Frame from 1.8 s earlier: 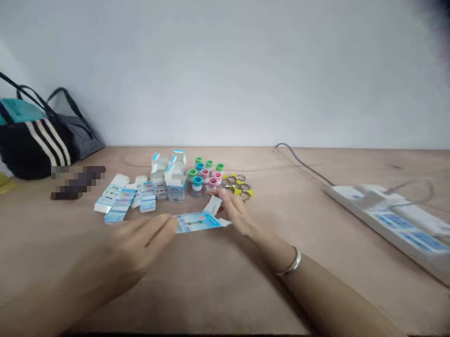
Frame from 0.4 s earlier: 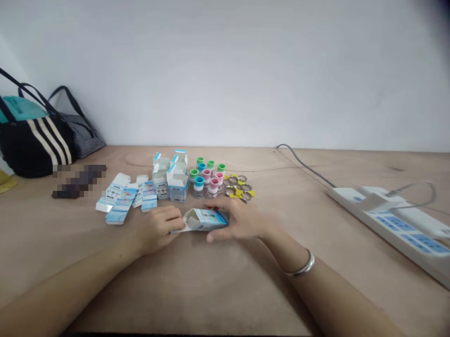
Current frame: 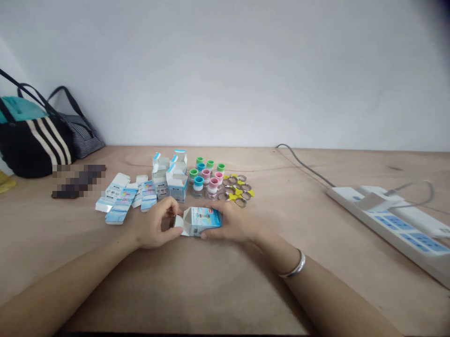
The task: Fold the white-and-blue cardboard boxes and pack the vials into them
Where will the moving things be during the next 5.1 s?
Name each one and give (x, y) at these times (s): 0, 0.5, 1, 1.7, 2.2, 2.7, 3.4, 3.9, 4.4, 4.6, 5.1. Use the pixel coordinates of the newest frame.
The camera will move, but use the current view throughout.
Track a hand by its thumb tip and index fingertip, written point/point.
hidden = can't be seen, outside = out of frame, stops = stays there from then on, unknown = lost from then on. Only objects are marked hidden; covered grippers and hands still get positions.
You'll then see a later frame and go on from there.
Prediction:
white-and-blue cardboard box: (202, 221) (203, 221) (202, 221) (202, 222) (200, 222) (170, 204) (168, 197) (165, 190) stops
white-and-blue cardboard box: (147, 195) (147, 195) (147, 195) (147, 195) (147, 195) (147, 195) (144, 187) (138, 175) (194, 197) (201, 213) (205, 216)
left hand: (181, 229)/(178, 215) (182, 228)/(191, 220) (178, 215)/(179, 205) (189, 217)/(187, 210) (189, 236)/(195, 212) (165, 218)/(164, 198) (156, 204)/(161, 193) (122, 177)/(124, 162) (164, 196)/(166, 185) (178, 205)/(181, 198) (185, 220)/(185, 209)
right hand: (204, 235)/(198, 210) (202, 235)/(198, 213) (202, 235)/(198, 209) (202, 236)/(196, 212) (198, 240)/(194, 202) (200, 229)/(201, 201) (170, 242)/(165, 215) (164, 229)/(163, 209) (223, 188)/(218, 197) (219, 203)/(217, 191) (209, 232)/(203, 208)

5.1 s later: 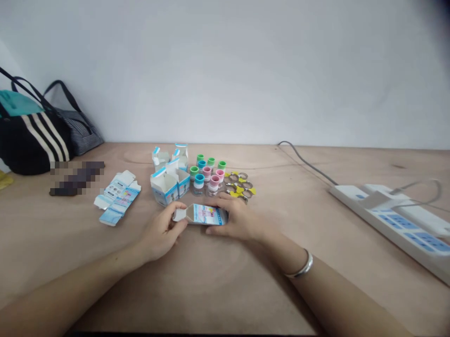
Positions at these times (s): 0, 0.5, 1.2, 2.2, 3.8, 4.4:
white-and-blue cardboard box: (205, 214) (206, 215) (206, 218) (192, 202) hidden (169, 190)
white-and-blue cardboard box: (120, 202) (120, 202) (120, 202) (120, 202) hidden (196, 231)
left hand: (186, 218)/(186, 207) (189, 217)/(187, 202) (190, 219)/(192, 207) (176, 215)/(175, 201) unknown
right hand: (209, 230)/(204, 206) (205, 230)/(208, 209) (205, 233)/(201, 208) (188, 215)/(195, 199) (244, 179)/(230, 187) (208, 256)/(196, 210)

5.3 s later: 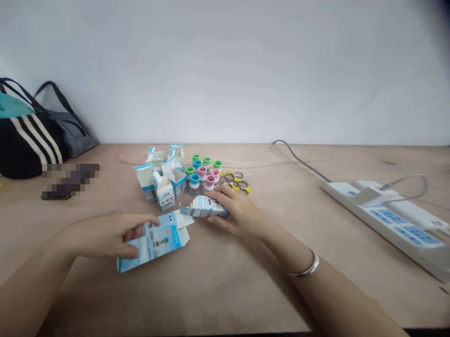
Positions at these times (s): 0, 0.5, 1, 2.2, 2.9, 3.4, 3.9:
white-and-blue cardboard box: (206, 207) (192, 219) (198, 220) (199, 221) (143, 211) (139, 199) (137, 189)
white-and-blue cardboard box: (156, 242) (157, 255) (157, 255) (157, 255) (157, 255) (156, 241) (185, 229)
left hand: (139, 245)/(157, 224) (186, 229)/(182, 209) (180, 223)/(183, 217) (186, 230)/(189, 205) (139, 223)/(152, 202) (139, 212)/(146, 194) (125, 224)/(116, 219)
right hand: (212, 218)/(205, 195) (198, 224)/(201, 208) (199, 233)/(197, 212) (199, 233)/(195, 208) (192, 238)/(188, 215) (180, 237)/(173, 225) (210, 228)/(204, 219)

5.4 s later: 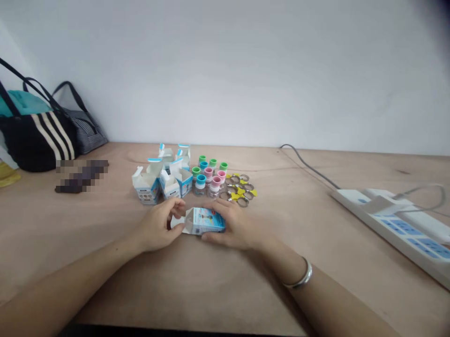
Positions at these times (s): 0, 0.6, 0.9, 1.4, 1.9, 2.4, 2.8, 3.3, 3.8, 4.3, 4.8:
white-and-blue cardboard box: (170, 185) (170, 185) (170, 185) (170, 185) (170, 185) (162, 188) (154, 185) stops
white-and-blue cardboard box: (204, 221) (204, 220) (203, 223) (201, 223) (206, 200) (207, 200) (201, 202) (200, 204) (200, 208) (199, 206) (197, 206)
blue-capped vial: (200, 183) (200, 183) (200, 183) (200, 183) (200, 183) (200, 183) (200, 183) (200, 183) (200, 183) (200, 183) (204, 166)
left hand: (181, 224)/(184, 209) (185, 218)/(185, 207) (186, 220)/(187, 211) (195, 240)/(195, 210) (198, 219)/(192, 210) (191, 219)/(189, 200) (179, 210)/(179, 201) (195, 198)/(198, 181) (191, 201)/(201, 189) (197, 211)/(194, 189) (195, 213)/(191, 188)
right hand: (204, 236)/(199, 208) (203, 236)/(200, 206) (202, 239)/(197, 209) (200, 237)/(195, 208) (202, 213)/(209, 190) (198, 218)/(215, 188) (198, 220)/(209, 193) (210, 192)/(208, 189) (211, 195)/(205, 190) (209, 177)/(207, 174) (213, 163)/(212, 164)

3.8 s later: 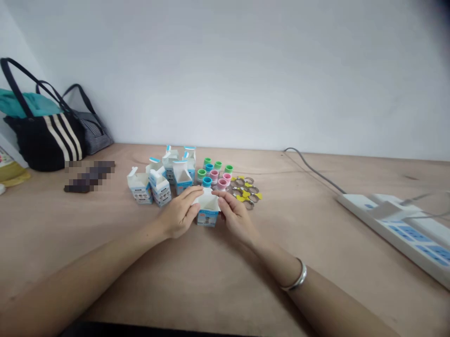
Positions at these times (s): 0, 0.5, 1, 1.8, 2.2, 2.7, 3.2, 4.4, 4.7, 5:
blue-capped vial: (207, 183) (207, 183) (213, 170) (202, 200) (203, 203) (203, 203) (203, 203) hidden hidden hidden
metal hose clamp with yellow key: (233, 198) (233, 198) (233, 198) (233, 198) (233, 198) (236, 191) (213, 192) hidden hidden hidden
left hand: (197, 203)/(207, 191) (203, 213)/(201, 191) (201, 215)/(198, 191) (201, 216)/(198, 189) (200, 216)/(202, 199) (202, 215)/(202, 204) (202, 215)/(198, 204) (201, 213)/(193, 193) stops
right hand: (218, 198)/(211, 192) (216, 180)/(213, 177) (220, 166)/(220, 167) (205, 202)/(205, 205) (238, 195)/(240, 198) (233, 194)/(237, 199) (213, 194)/(215, 198) (214, 196)/(211, 189) (209, 203)/(209, 201) (208, 205)/(207, 204)

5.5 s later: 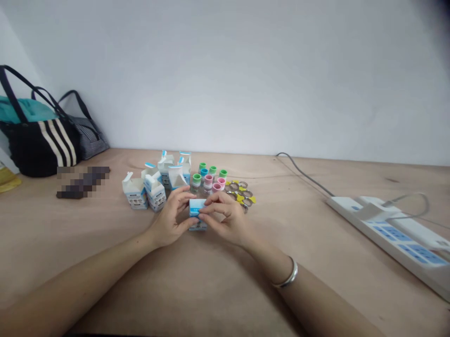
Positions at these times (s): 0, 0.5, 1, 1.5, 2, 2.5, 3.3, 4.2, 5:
white-and-blue cardboard box: (198, 214) (200, 214) (202, 214) (265, 189) (269, 189) stops
white-and-blue cardboard box: (178, 179) (178, 179) (178, 179) (178, 179) (177, 184) (199, 210) stops
green-capped vial: (196, 182) (196, 182) (196, 182) (196, 182) (196, 182) (196, 182) (196, 182) (203, 195) (197, 207)
left hand: (195, 219)/(193, 197) (192, 218)/(197, 210) (192, 216)/(196, 206) (187, 212)/(189, 201) (177, 198)/(183, 194) (196, 212)/(196, 207) (192, 222)/(187, 204) (192, 218)/(186, 200) (192, 218)/(186, 200)
right hand: (202, 214)/(200, 213) (202, 223)/(203, 194) (208, 222)/(204, 199) (261, 189)/(271, 180) (210, 207)/(210, 206) (203, 206)/(200, 203) (210, 184)/(209, 184) (206, 198)/(208, 198) (233, 190)/(237, 191)

